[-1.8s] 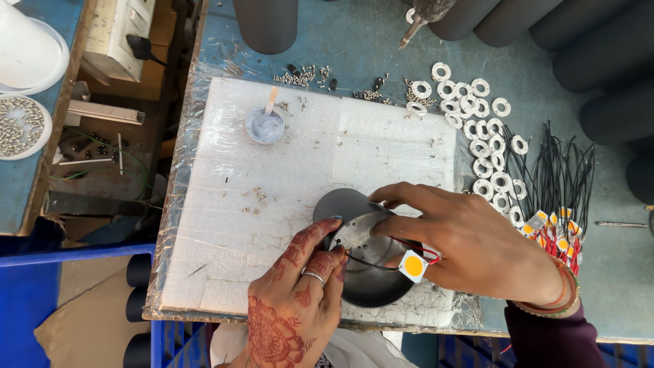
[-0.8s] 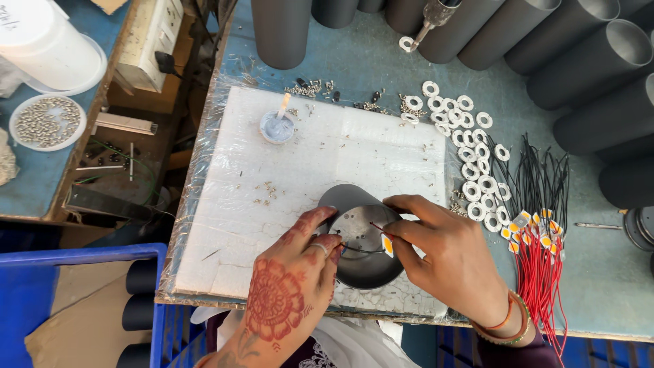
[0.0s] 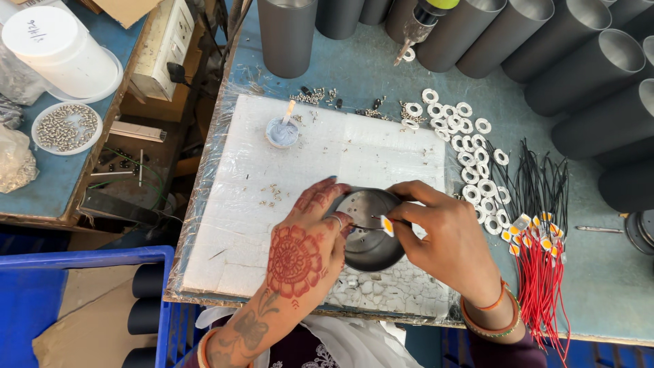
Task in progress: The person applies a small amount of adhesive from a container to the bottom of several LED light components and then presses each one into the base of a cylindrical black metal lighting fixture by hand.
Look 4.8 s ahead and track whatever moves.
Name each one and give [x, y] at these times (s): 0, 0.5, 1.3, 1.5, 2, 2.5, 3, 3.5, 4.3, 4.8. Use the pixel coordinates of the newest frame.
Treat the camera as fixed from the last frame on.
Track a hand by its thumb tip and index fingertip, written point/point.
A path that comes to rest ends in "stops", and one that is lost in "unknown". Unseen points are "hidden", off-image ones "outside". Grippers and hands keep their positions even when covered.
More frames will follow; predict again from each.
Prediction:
black cylindrical light fixture: [366, 228] [364, 218] [366, 203] [367, 202] [362, 221] [362, 228] [366, 214] [362, 203] stops
LED chip with red and black wires: [387, 225] [369, 218] [365, 201] [368, 198] [360, 218] [360, 223] [366, 208] [366, 197] [357, 199] hidden
left hand: [335, 234]/[346, 228] [341, 231]/[340, 212] [335, 207]/[338, 198] [333, 207]/[338, 192] [331, 224]/[332, 220] [331, 232]/[330, 225] [344, 229]/[340, 200] [385, 247]/[322, 170] [365, 245]/[340, 175] [364, 248]/[340, 179]
right hand: [397, 221]/[392, 218] [390, 216]/[385, 212] [387, 201]/[377, 196] [387, 202]/[380, 196] [384, 216]/[373, 211] [369, 237]/[361, 217] [375, 216]/[368, 202] [373, 209]/[361, 194] [390, 220]/[362, 211] [397, 217]/[370, 205]

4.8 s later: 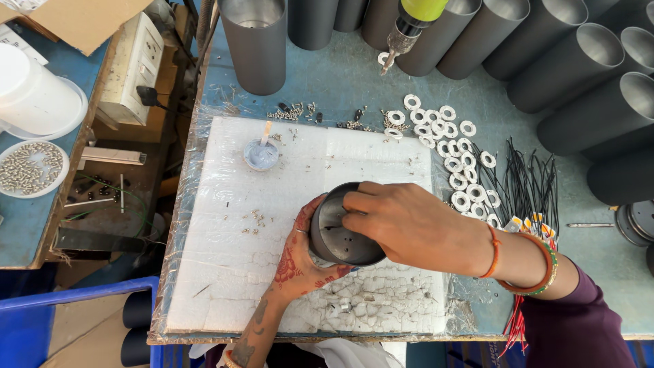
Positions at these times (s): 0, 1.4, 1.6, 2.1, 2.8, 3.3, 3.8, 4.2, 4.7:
black cylindrical light fixture: [348, 224] [351, 246] [356, 274] [406, 322] [405, 326] [394, 322] [388, 322] [326, 243] [281, 211]
LED chip with red and black wires: hidden [357, 249] [365, 280] [420, 317] [405, 322] [375, 306] [371, 298] [336, 249] [324, 229]
left hand: [355, 269]/[327, 198] [356, 279]/[322, 206] [356, 301]/[320, 219] [383, 359]/[363, 248] [382, 357]/[363, 258] [377, 354]/[350, 256] [374, 348]/[346, 255] [343, 312]/[305, 232] [230, 229]/[265, 202]
right hand: [386, 239]/[358, 228] [428, 193]/[416, 180] [388, 245]/[373, 231] [379, 247]/[367, 227] [363, 259]/[354, 234] [360, 264]/[352, 235] [354, 253]/[350, 225] [377, 229]/[371, 215] [392, 263]/[371, 243]

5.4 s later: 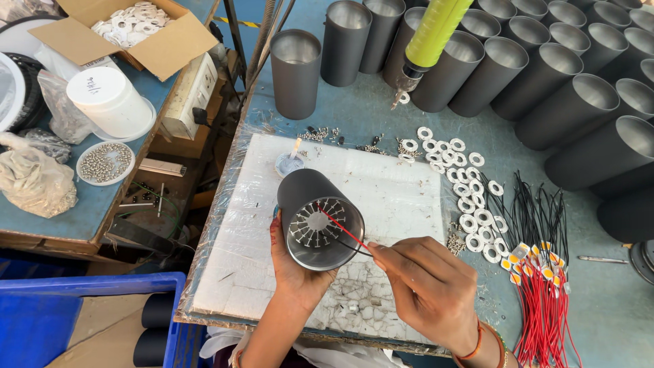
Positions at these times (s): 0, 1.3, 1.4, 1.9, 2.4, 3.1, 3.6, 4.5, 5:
black cylindrical light fixture: [319, 219] [307, 195] [309, 194] [349, 235] [367, 236] [367, 243] [363, 237] stops
LED chip with red and black wires: [339, 230] [376, 238] [375, 239] [346, 236] [354, 234] [354, 233] [355, 232] [358, 232] hidden
left hand: [271, 218]/[312, 206] [298, 217]/[291, 200] [321, 224]/[297, 201] [363, 266]/[336, 215] [369, 267]/[338, 208] [368, 267]/[342, 213] [368, 266]/[338, 211] stops
right hand: [384, 260]/[376, 244] [392, 248]/[391, 239] [388, 247]/[386, 236] [397, 231]/[392, 225] [420, 213]/[415, 204] [377, 252]/[370, 245] [386, 238]/[370, 228] [385, 239]/[381, 238] [369, 239]/[365, 237]

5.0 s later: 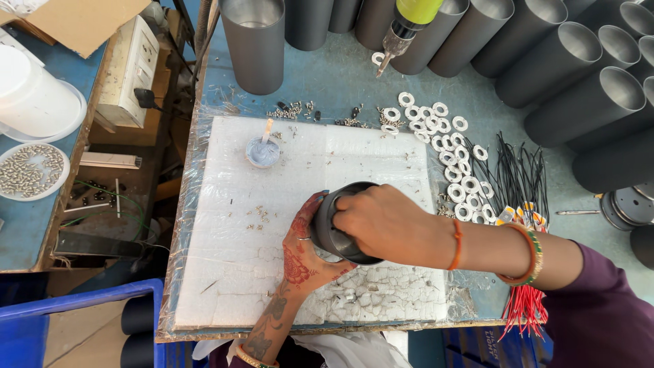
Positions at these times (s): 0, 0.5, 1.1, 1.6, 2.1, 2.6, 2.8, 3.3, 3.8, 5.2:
right hand: [360, 232]/[355, 230] [360, 235]/[358, 231] [371, 230]/[360, 226] [367, 231]/[357, 227] [380, 227]/[372, 224] [371, 229]/[373, 229] [367, 227]/[367, 227] [469, 171]/[461, 166] [459, 205]/[459, 186] [449, 200]/[449, 180]

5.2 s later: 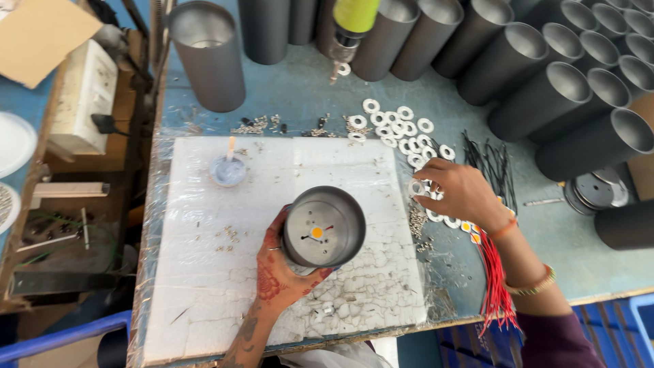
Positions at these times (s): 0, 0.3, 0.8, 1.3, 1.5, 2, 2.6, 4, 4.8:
white plastic ring holder: [417, 188] [359, 220] [311, 235] [313, 236] [313, 236] [312, 237] [317, 234] [317, 235] [322, 237]
left hand: [334, 265]/[287, 211] [330, 267]/[287, 210] [331, 268]/[287, 210] [331, 269]/[285, 209] [331, 269]/[285, 209] [333, 269]/[283, 209] [303, 280]/[308, 253] [303, 265]/[312, 257] [297, 221]/[299, 217]
right hand: [416, 200]/[415, 180] [377, 235]/[355, 203] [336, 236]/[331, 232] [340, 235]/[331, 230] [340, 235]/[331, 230] [339, 234]/[331, 229] [355, 274]/[337, 239] [361, 266]/[353, 243] [367, 264]/[365, 247]

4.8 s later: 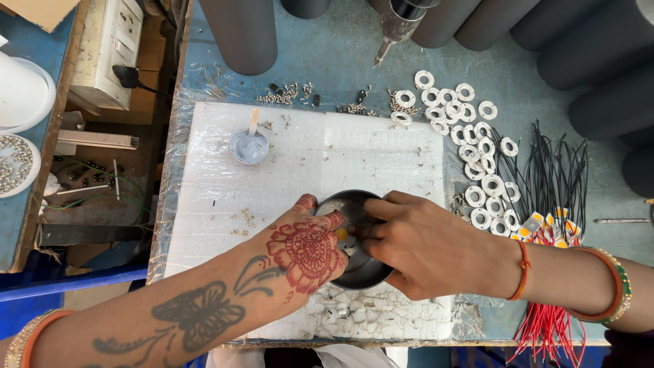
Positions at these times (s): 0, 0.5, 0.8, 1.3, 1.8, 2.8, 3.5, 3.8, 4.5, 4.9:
left hand: [320, 216]/[322, 208] [317, 214]/[319, 205] [318, 208]/[311, 200] [317, 216]/[320, 211] [317, 207]/[312, 208] [318, 220]/[312, 207] [332, 199]/[336, 173] [328, 214]/[327, 179] [321, 255]/[335, 246] [350, 297]/[276, 197]
right hand: [393, 278]/[393, 257] [382, 282]/[377, 253] [379, 292]/[376, 255] [379, 296]/[375, 260] [376, 290]/[376, 252] [375, 296]/[379, 263] [382, 299]/[379, 262] [387, 295]/[386, 268] [383, 317]/[384, 262] [381, 256]/[358, 239]

